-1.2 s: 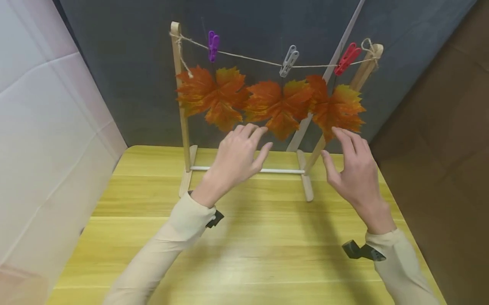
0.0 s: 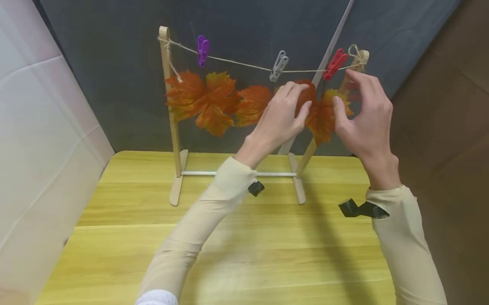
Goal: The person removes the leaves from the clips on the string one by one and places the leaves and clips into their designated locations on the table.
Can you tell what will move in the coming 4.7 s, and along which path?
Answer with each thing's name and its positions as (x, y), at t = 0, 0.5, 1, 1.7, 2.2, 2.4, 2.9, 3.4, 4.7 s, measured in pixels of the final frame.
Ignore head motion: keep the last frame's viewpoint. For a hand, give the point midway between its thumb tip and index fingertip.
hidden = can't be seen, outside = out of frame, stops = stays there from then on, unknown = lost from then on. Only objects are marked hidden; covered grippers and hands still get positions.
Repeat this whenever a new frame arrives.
orange maple leaf: (322, 112) (322, 112) (322, 112) (333, 117) (339, 119) (341, 121) (340, 131) (338, 156) (281, 197)
red clothespin: (335, 64) (335, 64) (337, 64) (340, 68) (346, 66) (351, 57) (355, 51) (350, 76) (338, 134)
left hand: (298, 97) (305, 87) (315, 86) (317, 100) (320, 106) (322, 106) (325, 120) (326, 143) (272, 175)
right hand: (328, 85) (334, 61) (330, 57) (333, 57) (339, 52) (345, 44) (350, 41) (347, 65) (336, 139)

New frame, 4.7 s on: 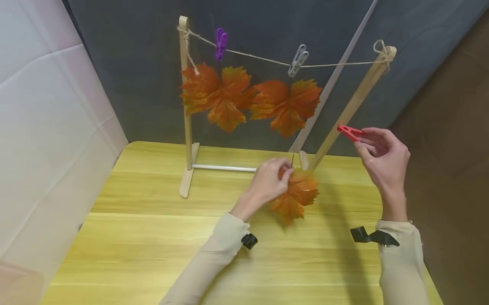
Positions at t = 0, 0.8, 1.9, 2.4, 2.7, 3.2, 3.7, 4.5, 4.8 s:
orange maple leaf: (293, 193) (256, 207) (201, 215) (175, 222) (168, 225) (165, 223) (165, 222) (154, 222) (154, 222)
red clothespin: (350, 133) (331, 163) (322, 195) (320, 205) (317, 209) (316, 212) stops
left hand: (282, 171) (246, 178) (187, 186) (161, 193) (152, 197) (151, 195) (154, 187) (177, 164) (187, 151)
right hand: (347, 138) (329, 168) (318, 198) (317, 208) (314, 212) (312, 214) (316, 213) (326, 187) (329, 172)

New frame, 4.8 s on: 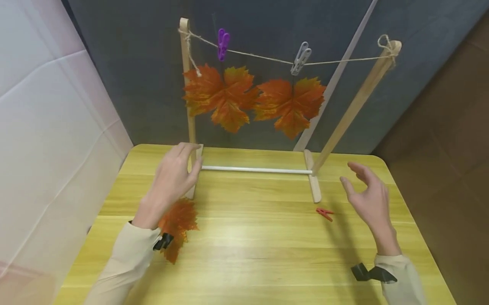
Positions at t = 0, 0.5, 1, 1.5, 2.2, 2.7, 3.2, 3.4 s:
orange maple leaf: (290, 104) (290, 104) (290, 104) (290, 104) (290, 104) (297, 108) (297, 111) (297, 115)
left hand: (191, 153) (216, 137) (235, 116) (250, 102) (271, 83) (282, 86) (283, 90) (283, 94)
right hand: (334, 171) (333, 137) (324, 103) (313, 77) (300, 51) (292, 52) (292, 56) (295, 56)

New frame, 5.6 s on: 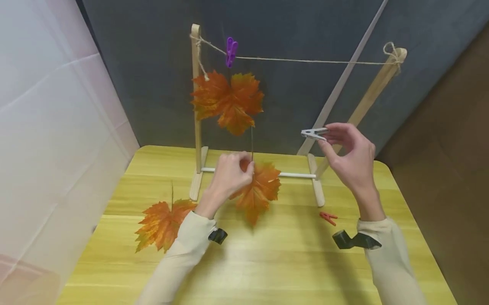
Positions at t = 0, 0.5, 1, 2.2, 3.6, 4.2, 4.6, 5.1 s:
orange maple leaf: (256, 189) (243, 206) (232, 221) (228, 229) (222, 229) stops
gray clothespin: (314, 134) (325, 163) (326, 187) (327, 230) stops
left hand: (242, 164) (229, 180) (219, 196) (216, 202) (203, 177) (196, 151) (195, 142) (196, 127)
right hand: (313, 135) (321, 165) (321, 189) (323, 233) (324, 212) (316, 182) (309, 168) (303, 148)

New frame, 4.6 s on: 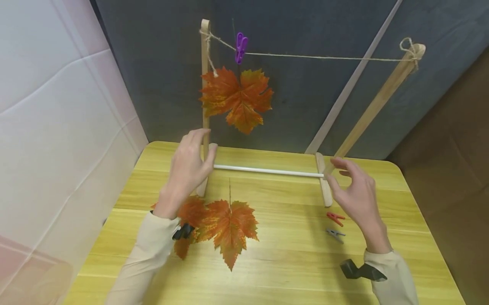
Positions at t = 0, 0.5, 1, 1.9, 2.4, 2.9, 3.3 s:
left hand: (203, 139) (204, 124) (205, 109) (211, 92) (215, 85) (216, 82) (221, 80)
right hand: (318, 168) (313, 147) (304, 119) (287, 76) (280, 64) (274, 57) (270, 52)

